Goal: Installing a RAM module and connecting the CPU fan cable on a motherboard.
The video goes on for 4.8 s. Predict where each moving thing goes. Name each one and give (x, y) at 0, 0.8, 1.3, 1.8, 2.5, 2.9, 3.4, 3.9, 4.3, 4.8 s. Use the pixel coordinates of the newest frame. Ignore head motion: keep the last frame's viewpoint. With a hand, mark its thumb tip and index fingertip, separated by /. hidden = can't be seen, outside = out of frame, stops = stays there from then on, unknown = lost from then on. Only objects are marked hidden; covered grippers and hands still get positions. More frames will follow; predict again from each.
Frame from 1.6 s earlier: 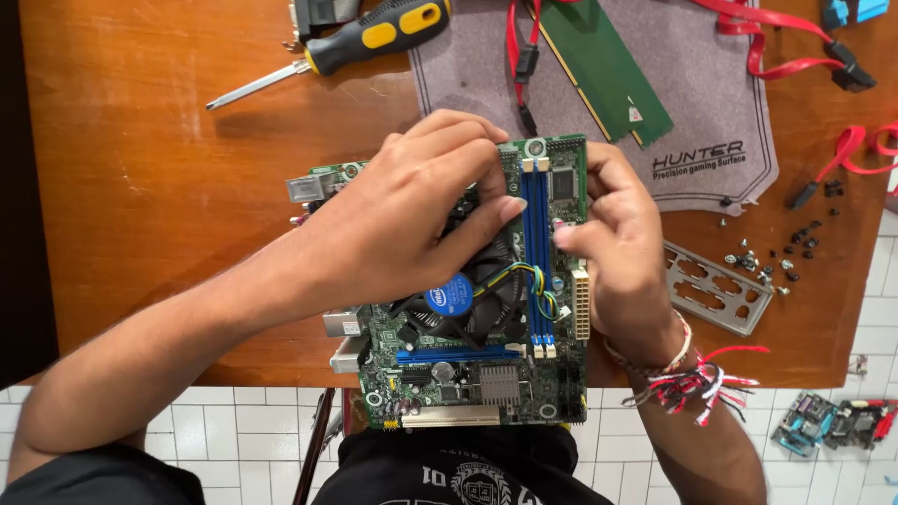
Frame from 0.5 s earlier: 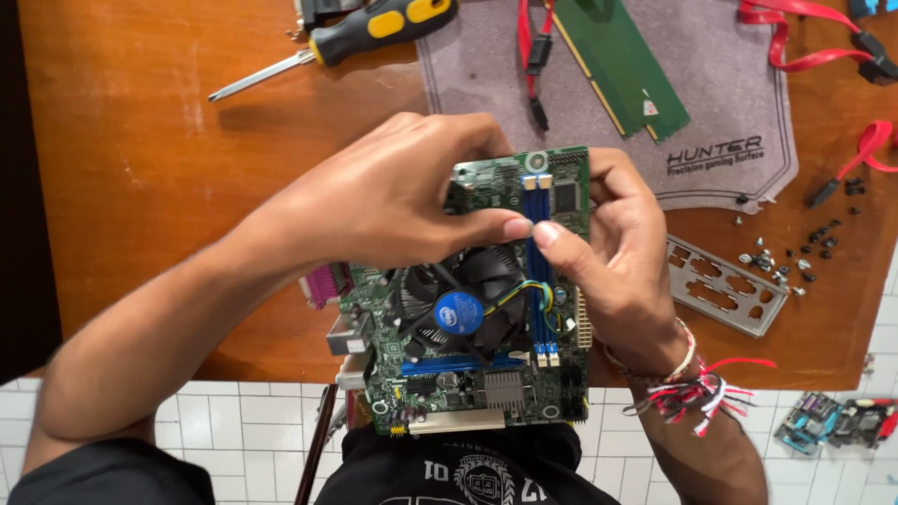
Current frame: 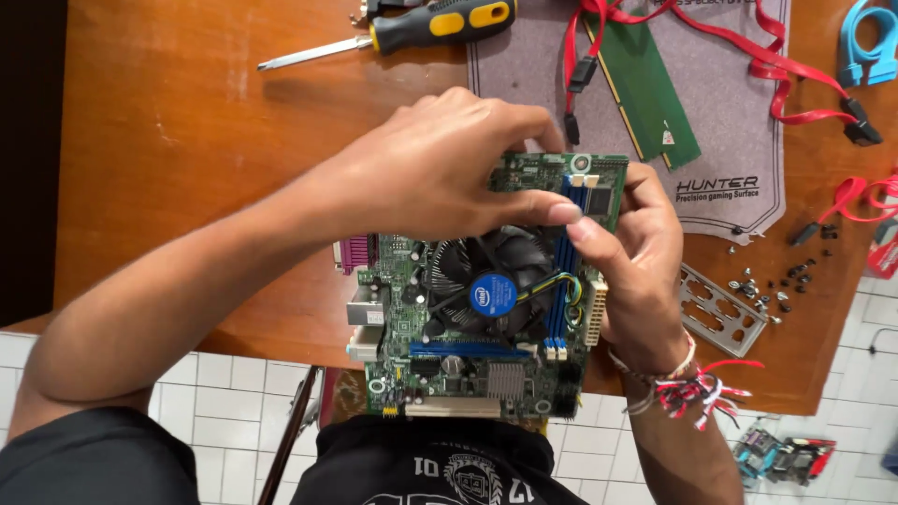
green motherboard: (484, 288) (456, 285) (457, 292) (464, 293) (459, 287) (459, 289) (461, 287) (459, 294) (459, 293) (473, 296)
black Intel CPU cooler fan: (492, 292) (483, 287) (485, 291) (485, 289) (480, 273) (485, 278) (485, 277) (486, 264) (489, 261) (484, 299)
left hand: (572, 218)/(553, 158) (517, 306)/(428, 171) (522, 310)/(430, 183) (522, 306)/(431, 181) (512, 286)/(409, 178) (521, 291)/(406, 178) (524, 297)/(418, 173) (530, 256)/(411, 187) (531, 257)/(406, 187) (524, 313)/(425, 176)
right hand: (578, 222)/(590, 180) (566, 218)/(660, 138) (553, 221)/(529, 216) (564, 229)/(533, 224) (510, 334)/(545, 329) (514, 320)/(525, 341) (521, 328)/(531, 333) (513, 312)/(533, 291) (515, 310)/(532, 300) (558, 362)/(617, 268)

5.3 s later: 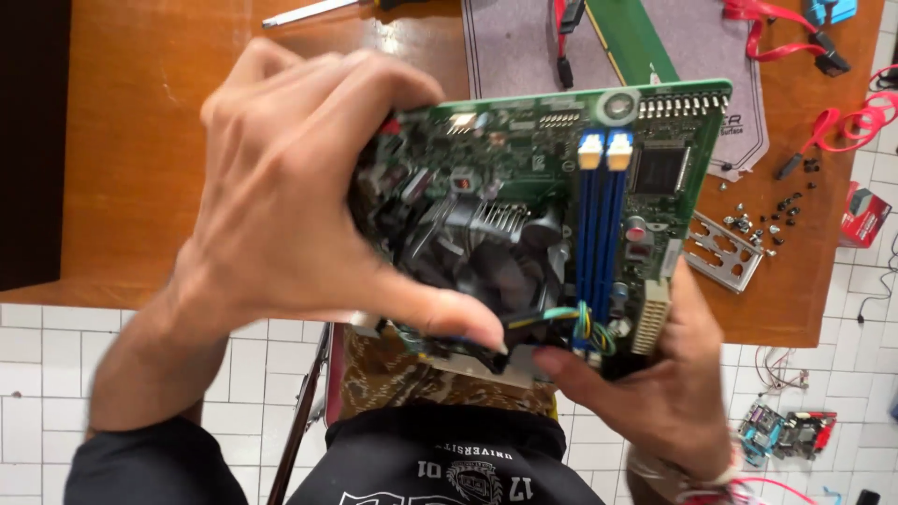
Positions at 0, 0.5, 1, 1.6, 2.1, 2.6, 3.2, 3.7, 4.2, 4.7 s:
green motherboard: (526, 224) (505, 253) (506, 240) (521, 246) (518, 265) (520, 282) (520, 278) (522, 262) (521, 240) (526, 212)
black Intel CPU cooler fan: (474, 292) (459, 337) (451, 309) (453, 307) (445, 317) (450, 341) (442, 325) (447, 310) (447, 298) (447, 277)
left hand: (502, 348)/(425, 124) (460, 414)/(335, 215) (432, 364)/(330, 237) (428, 357)/(321, 219) (488, 381)/(282, 196) (558, 384)/(521, 397) (571, 357)/(514, 335) (576, 347)/(519, 308) (575, 344)/(516, 301) (541, 305)/(259, 88)
right hand: (543, 351)/(595, 262) (580, 391)/(608, 276) (564, 334)/(612, 200) (519, 326)/(802, 251) (549, 267)/(789, 273) (716, 291)/(799, 312) (589, 270)/(721, 297) (610, 235)/(772, 306) (603, 255)/(714, 318) (578, 226)/(757, 247)

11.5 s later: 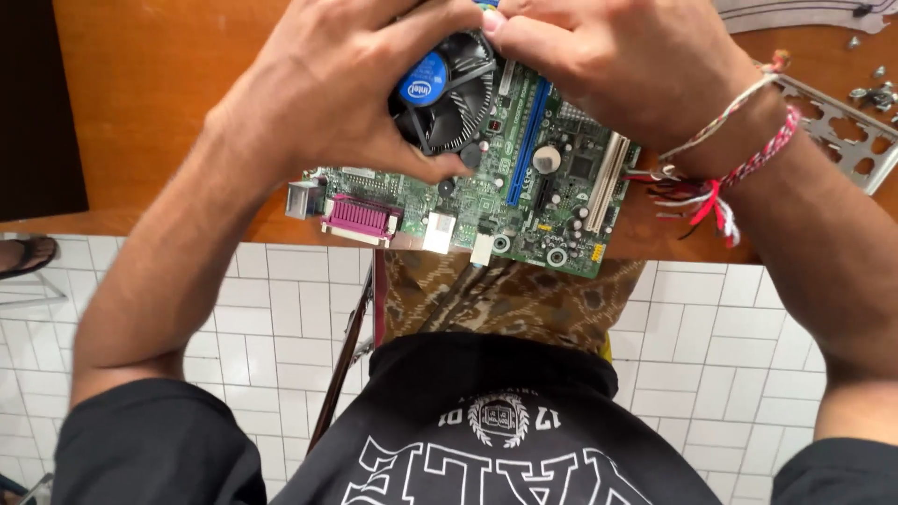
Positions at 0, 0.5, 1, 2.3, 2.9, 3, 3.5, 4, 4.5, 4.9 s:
green motherboard: (470, 133) (466, 98) (445, 96) (439, 90) (452, 85) (449, 90) (455, 92) (451, 89) (460, 97) (469, 119)
left hand: (469, 163)/(473, 3) (478, 171)/outside (474, 158)/outside (474, 173)/outside (482, 159)/(467, 5) (481, 158)/(471, 7) (477, 159)/(468, 13) (455, 180)/outside (423, 121)/(285, 3) (419, 93)/outside
right hand: (518, 23)/(502, 21) (492, 61)/(512, 6) (509, 12)/(476, 2) outside (515, 1)/outside (514, 10)/(503, 4) (528, 0)/(503, 5) outside (470, 40)/outside (446, 33)/outside

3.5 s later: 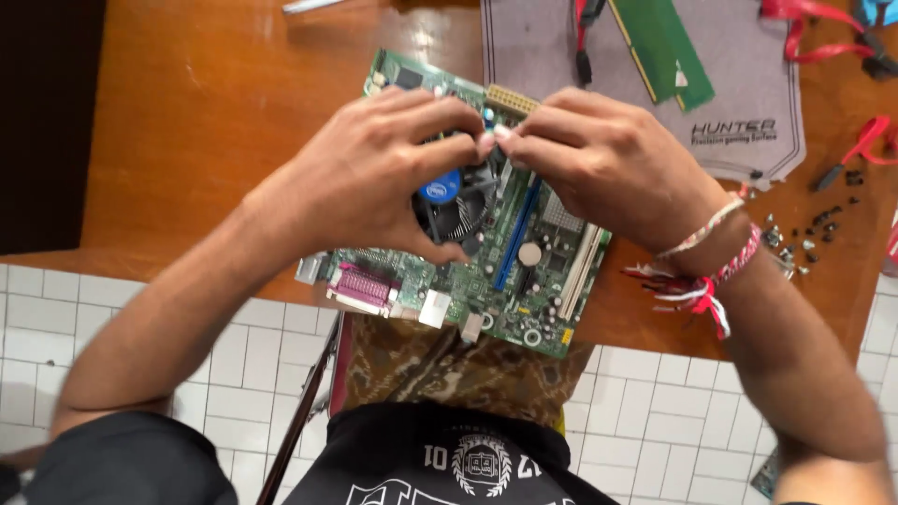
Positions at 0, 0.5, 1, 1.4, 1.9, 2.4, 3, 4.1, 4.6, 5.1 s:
green motherboard: (463, 203) (460, 202) (465, 207) (472, 226) (464, 235) (459, 238) (455, 237) (443, 234) (437, 269) (432, 258)
black Intel CPU cooler fan: (443, 184) (440, 184) (442, 183) (443, 190) (450, 200) (447, 203) (448, 201) (439, 198) (439, 228) (448, 214)
left hand: (474, 257)/(482, 151) (461, 278)/(494, 109) (438, 226)/(329, 113) (440, 206)/(328, 98) (348, 309)/(309, 284) (395, 339)/(323, 284) (405, 335)/(325, 280) (416, 336)/(398, 324) (392, 341)/(385, 351) (365, 330)/(366, 289)
right hand: (526, 147)/(508, 148) (522, 146)/(523, 106) (480, 168)/(525, 100) (463, 162)/(510, 111) (452, 147)/(506, 120) (515, 191)/(502, 180) (500, 203)/(503, 184) (500, 199)/(529, 186) (511, 205)/(523, 178) (522, 228)/(549, 158)

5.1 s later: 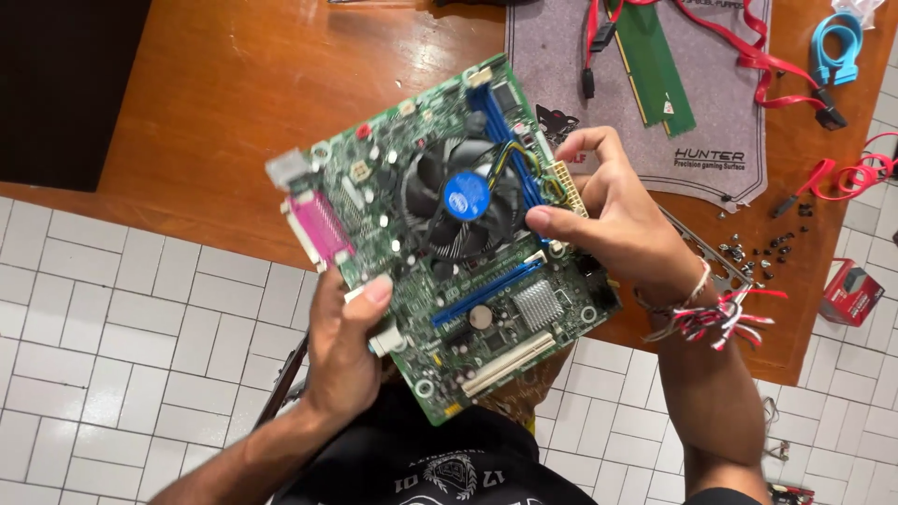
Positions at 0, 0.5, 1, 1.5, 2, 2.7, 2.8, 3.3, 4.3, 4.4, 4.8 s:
green motherboard: (446, 236) (472, 196) (496, 154) (496, 158) (504, 178) (504, 186) (502, 186) (499, 189) (518, 168) (517, 164) (517, 145)
black Intel CPU cooler fan: (466, 196) (521, 154) (515, 147) (516, 152) (503, 152) (495, 155) (494, 155) (491, 157) (535, 124) (536, 123) (550, 126)
left hand: (380, 293)/(379, 261) (395, 199)/(403, 151) (475, 190)/(366, 114) (500, 172)/(361, 87) (581, 84)/(543, 32) (567, 108)/(546, 99) (564, 111)/(544, 101) (571, 117)/(542, 94) unknown
right hand: (531, 215)/(558, 159) (557, 199)/(540, 139) (555, 198)/(583, 122) (541, 196)/(568, 135) (539, 200)/(572, 146) (537, 201)/(570, 155) (536, 202)/(569, 156) (533, 202)/(566, 154) (566, 176)/(589, 149) (568, 175)/(591, 147) (595, 158)/(596, 118)

